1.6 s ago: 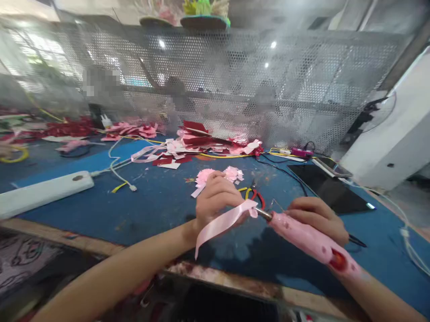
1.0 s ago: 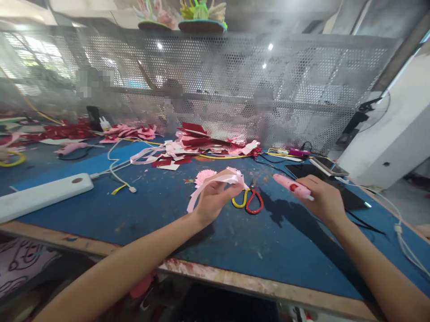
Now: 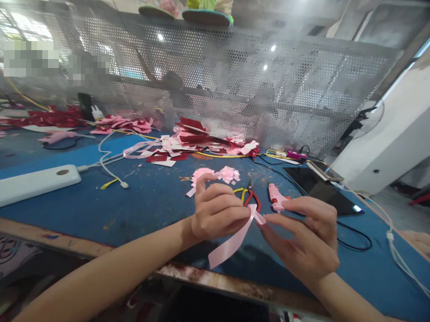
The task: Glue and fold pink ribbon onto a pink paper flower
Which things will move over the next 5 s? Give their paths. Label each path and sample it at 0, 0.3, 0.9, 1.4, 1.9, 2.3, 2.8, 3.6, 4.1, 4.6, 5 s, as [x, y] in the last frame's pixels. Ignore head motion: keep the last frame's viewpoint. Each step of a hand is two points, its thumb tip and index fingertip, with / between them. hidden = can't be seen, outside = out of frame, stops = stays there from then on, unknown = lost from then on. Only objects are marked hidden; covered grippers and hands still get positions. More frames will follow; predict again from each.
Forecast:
pink satin ribbon strip: [239, 237] [237, 238] [235, 235] [231, 217] [230, 234] [235, 245] [252, 211] [246, 183] [244, 183] [244, 204] [244, 207]
left hand: [249, 211]/[247, 216] [249, 213]/[251, 220] [254, 223]/[257, 228] [261, 222]/[259, 220] [248, 219]/[254, 232] [247, 221]/[250, 230] [257, 204]/[253, 198] [245, 186]/[231, 184] [246, 186]/[234, 183] [254, 197]/[244, 192] [248, 192]/[240, 187]
right hand: [265, 218]/[268, 220] [269, 221]/[266, 227] [269, 222]/[268, 230] [324, 176]/[289, 174] [257, 208]/[254, 214] [256, 219]/[256, 220] [262, 208]/[265, 206] [267, 193]/[271, 188] [259, 196]/[255, 199] [246, 202]/[245, 207] [245, 203]/[244, 208]

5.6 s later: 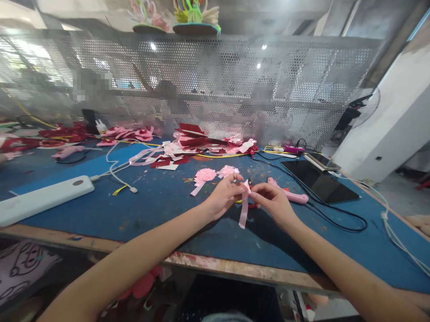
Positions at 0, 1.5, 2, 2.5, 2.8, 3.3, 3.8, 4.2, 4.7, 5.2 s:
pink satin ribbon strip: [245, 202] [238, 204] [238, 204] [243, 206] [240, 204] [235, 202] [239, 201] [242, 200] stops
left hand: [250, 190]/[242, 181] [249, 194]/[238, 185] [250, 195]/[239, 187] [252, 196]/[244, 188] [251, 192]/[240, 186] [246, 187]/[236, 184] [249, 192]/[248, 192] [249, 194]/[249, 194] [251, 195]/[249, 195] [251, 194]/[247, 192]
right hand: [249, 194]/[250, 195] [248, 199]/[249, 202] [250, 198]/[247, 200] [252, 192]/[253, 201] [252, 191]/[253, 201] [251, 196]/[249, 198] [258, 188]/[260, 202] [254, 192]/[255, 191] [255, 190]/[254, 191] [256, 188]/[255, 188]

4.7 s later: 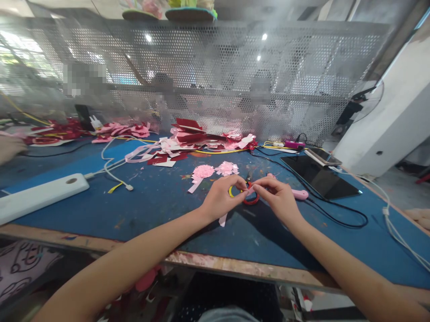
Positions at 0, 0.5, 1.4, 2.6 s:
pink satin ribbon strip: [241, 197] [240, 196] [242, 191] [222, 189]
left hand: [249, 192]/[247, 192] [248, 192]/[245, 189] [248, 190]/[243, 186] [230, 175]/[221, 170]
right hand: [253, 187]/[251, 188] [254, 185]/[253, 185] [250, 189]/[253, 184] [246, 196]/[244, 199]

